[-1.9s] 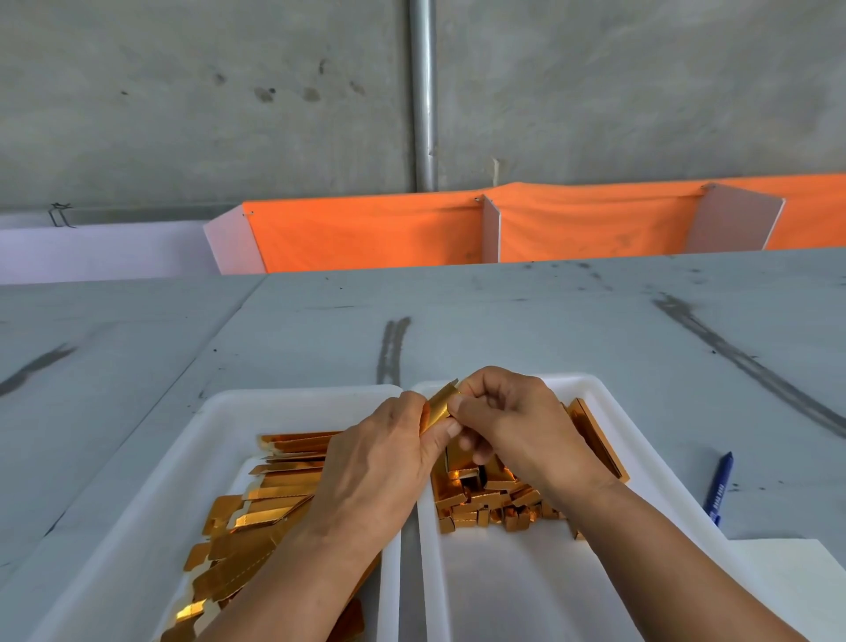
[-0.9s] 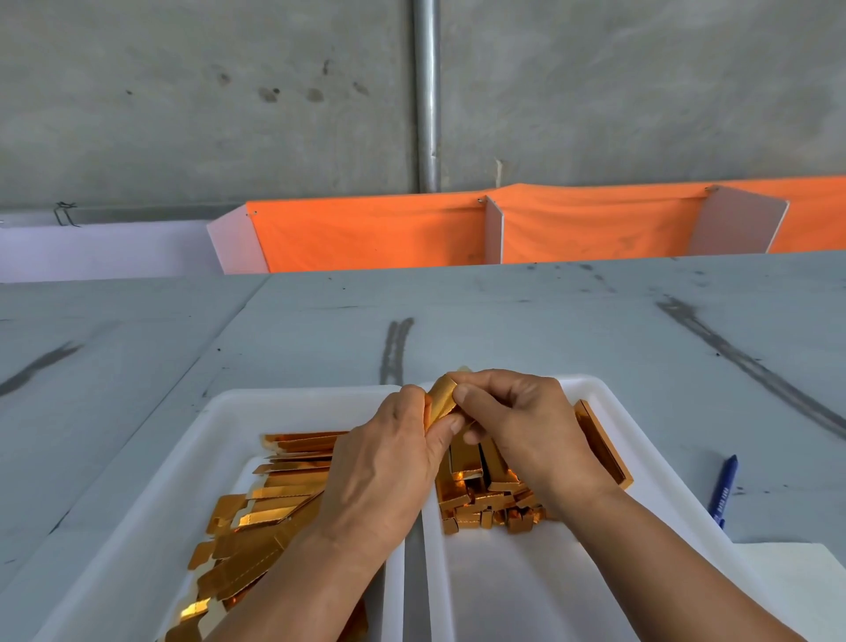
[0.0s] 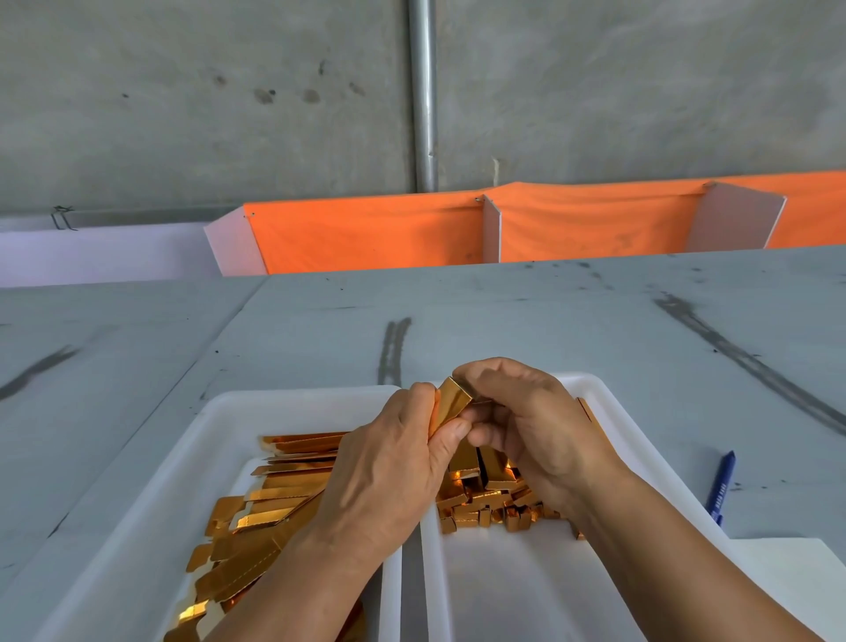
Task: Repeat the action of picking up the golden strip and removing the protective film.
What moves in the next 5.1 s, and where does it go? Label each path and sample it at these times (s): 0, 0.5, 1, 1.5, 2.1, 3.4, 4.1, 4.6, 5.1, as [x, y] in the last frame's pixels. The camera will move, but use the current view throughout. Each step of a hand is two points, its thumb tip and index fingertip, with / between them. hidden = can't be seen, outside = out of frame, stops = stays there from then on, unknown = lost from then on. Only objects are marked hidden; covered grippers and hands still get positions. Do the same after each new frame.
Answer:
golden strip: [446, 405] [452, 409] [453, 408] [448, 402] [433, 403] [436, 404] [424, 358] [378, 379] [417, 399]
left hand: [474, 428]/[439, 421] [482, 430]/[451, 419] [478, 430]/[449, 419] [471, 427]/[441, 420] [461, 420]/[437, 396] [462, 419]/[437, 394] [409, 366]/[407, 334] [396, 361]/[394, 368] [449, 404]/[420, 388]
right hand: [464, 371]/[449, 383] [459, 384]/[456, 388] [459, 379]/[463, 386] [464, 378]/[454, 385] [453, 386]/[436, 379] [455, 382]/[450, 390] [488, 359]/[474, 361] [456, 381]/[451, 393] [450, 384]/[441, 380]

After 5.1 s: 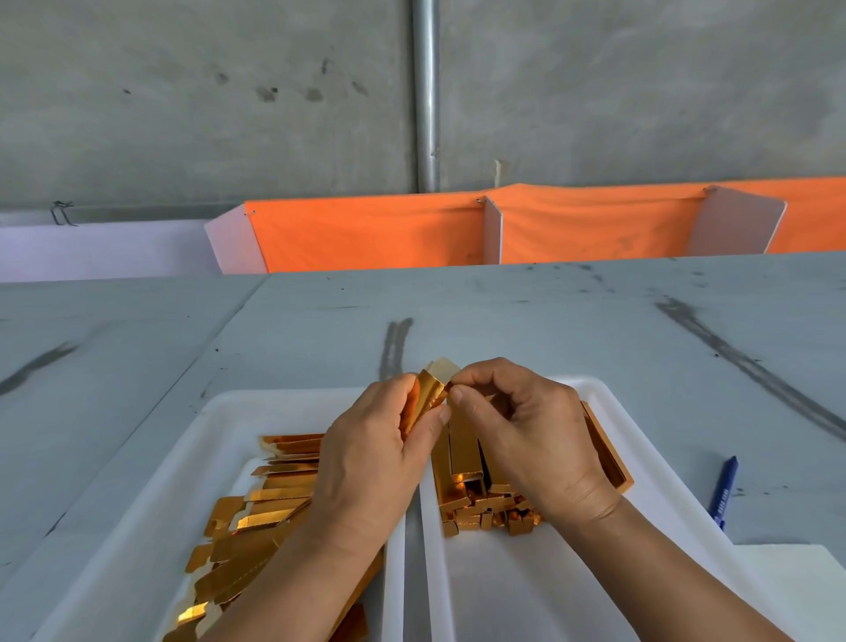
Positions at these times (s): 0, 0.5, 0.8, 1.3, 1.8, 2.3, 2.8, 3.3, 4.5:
golden strip: [422, 401] [433, 406] [441, 409] [441, 413] [442, 412] [447, 416] [445, 415] [450, 422] [441, 420]
left hand: [455, 407]/[424, 390] [458, 414]/[434, 386] [475, 425]/[445, 388] [471, 427]/[446, 386] [475, 426]/[448, 381] [482, 431]/[458, 388] [480, 427]/[456, 387] [487, 436]/[465, 391] [472, 432]/[456, 390]
right hand: [455, 386]/[447, 382] [450, 398]/[441, 403] [474, 371]/[456, 378] [465, 384]/[445, 396] [497, 364]/[480, 375] [459, 382]/[453, 393] [461, 388]/[454, 393] [462, 404]/[466, 402] [466, 409]/[451, 396]

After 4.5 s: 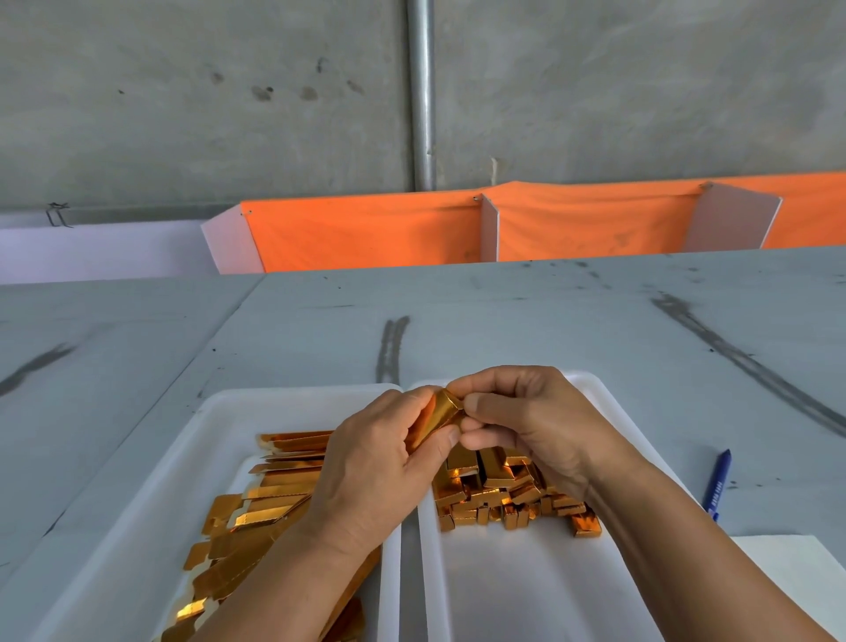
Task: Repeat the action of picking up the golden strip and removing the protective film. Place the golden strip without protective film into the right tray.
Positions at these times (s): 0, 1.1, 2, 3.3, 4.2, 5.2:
golden strip: [435, 416] [424, 414] [437, 412] [419, 428] [430, 406] [502, 419]
golden strip: [251, 551] [251, 551] [251, 551] hidden hidden [348, 480]
left hand: [465, 427]/[450, 386] [455, 420]/[434, 380] [467, 424]/[445, 383] [387, 373]/[400, 371] [399, 378]/[409, 359] [358, 501]/[339, 473]
right hand: [460, 405]/[445, 392] [443, 403]/[441, 407] [460, 376]/[449, 387] [410, 426]/[435, 376] [413, 419]/[435, 403] [502, 383]/[509, 380]

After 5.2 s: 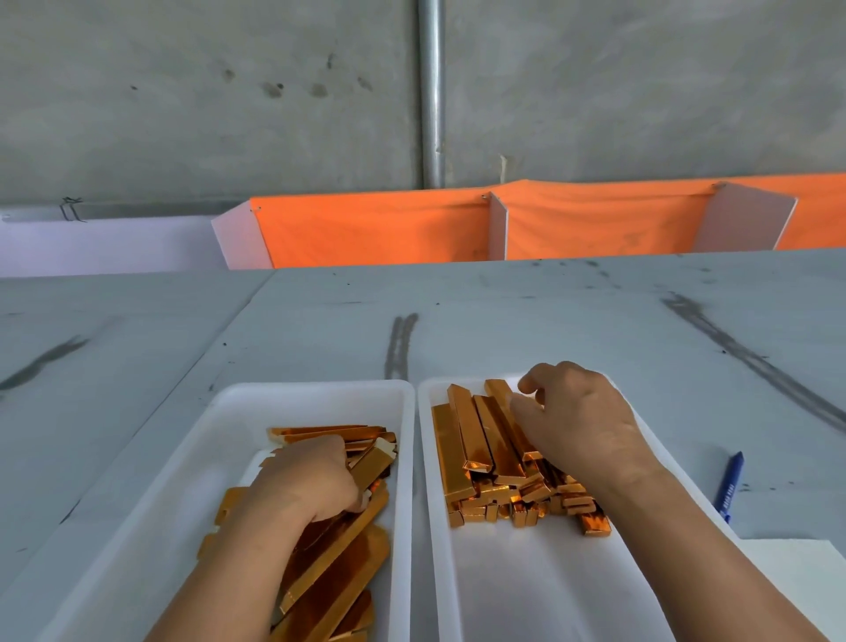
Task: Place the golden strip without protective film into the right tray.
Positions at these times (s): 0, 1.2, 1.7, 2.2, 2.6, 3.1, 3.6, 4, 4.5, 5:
golden strip: [360, 474] [451, 405] [443, 391] [450, 398] [459, 408] [458, 405] [460, 407] [462, 403] [447, 389] [449, 388]
left hand: [368, 495]/[349, 468] [470, 427]/[441, 419] [459, 416]/[428, 420] [469, 426]/[432, 418] [479, 436]/[446, 432] [477, 436]/[446, 423] [480, 441]/[448, 420] [479, 439]/[449, 421] [466, 423]/[431, 425] [471, 419]/[434, 425]
right hand: [513, 380]/[520, 378] [482, 370]/[464, 395] [478, 380]/[472, 383] [476, 391]/[470, 384] [487, 401]/[478, 408] [480, 370]/[470, 368] [478, 375]/[471, 366] [478, 376]/[472, 377] [464, 375]/[453, 363] [465, 377]/[454, 356]

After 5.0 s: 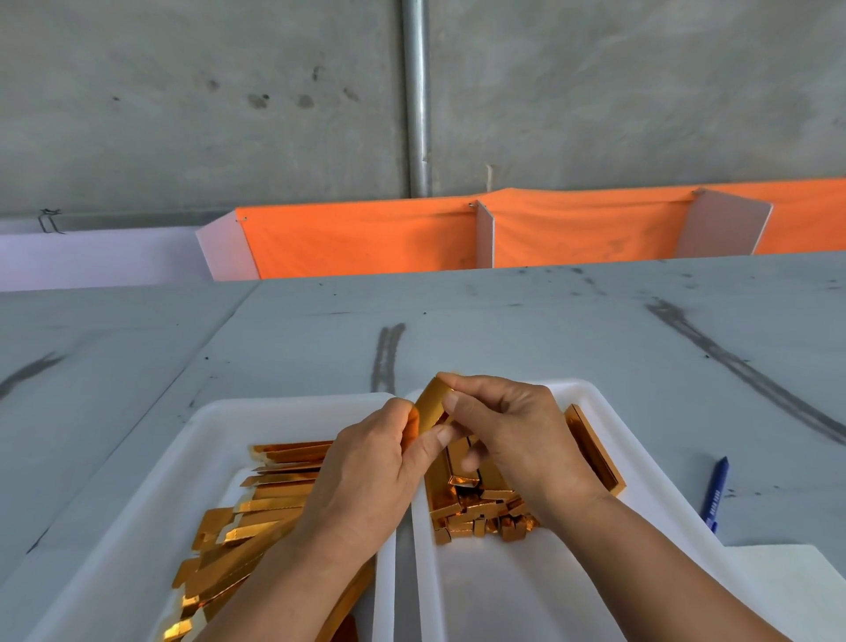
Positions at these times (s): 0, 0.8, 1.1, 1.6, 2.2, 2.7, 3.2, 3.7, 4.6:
golden strip: [427, 406] [443, 412] [445, 417] [449, 418] [439, 412] [433, 411] [435, 420] [414, 368] [412, 400]
left hand: [454, 434]/[417, 440] [460, 446]/[430, 439] [465, 453]/[433, 438] [467, 455]/[435, 439] [460, 448]/[430, 435] [457, 442]/[423, 431] [459, 446]/[428, 424] [420, 382]/[370, 320] [437, 416]/[410, 401]
right hand: [448, 390]/[436, 370] [467, 372]/[455, 392] [458, 383]/[453, 394] [464, 382]/[464, 394] [467, 382]/[447, 387] [457, 384]/[451, 392] [453, 397]/[454, 400] [470, 383]/[465, 379] [443, 394]/[434, 375]

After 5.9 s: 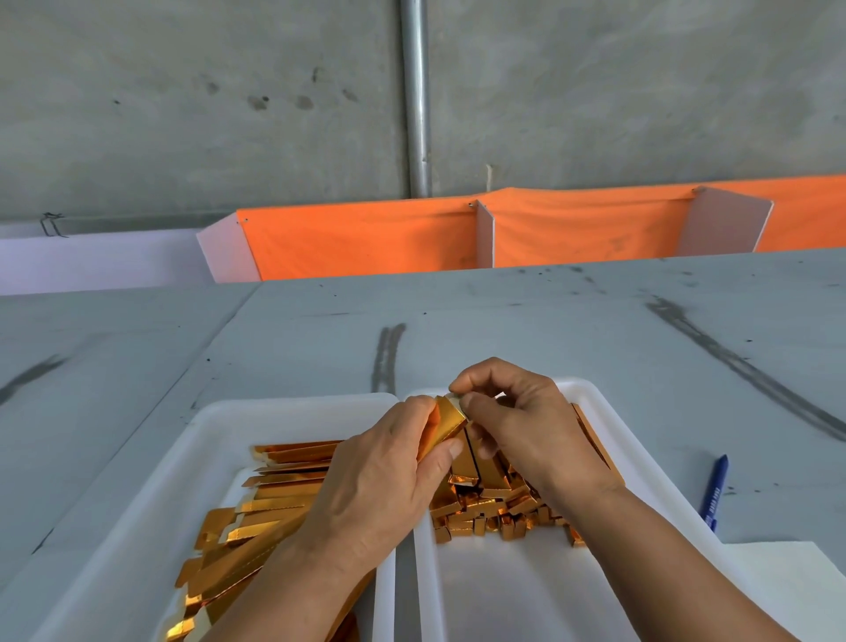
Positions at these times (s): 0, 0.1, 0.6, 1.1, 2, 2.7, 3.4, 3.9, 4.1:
golden strip: [440, 425] [440, 425] [426, 415] [427, 415] [443, 428] [435, 420] stops
left hand: [468, 446]/[448, 401] [469, 448]/[449, 401] [460, 437]/[432, 404] [458, 431]/[434, 400] [476, 443]/[454, 405] [468, 438]/[445, 409] [465, 442]/[444, 402] stops
right hand: [463, 393]/[447, 393] [464, 396]/[448, 396] [455, 407]/[428, 391] [455, 388]/[440, 378] [448, 399]/[450, 400] [449, 386]/[439, 398] [455, 394]/[446, 400] [458, 397]/[447, 396] [455, 400]/[452, 404]

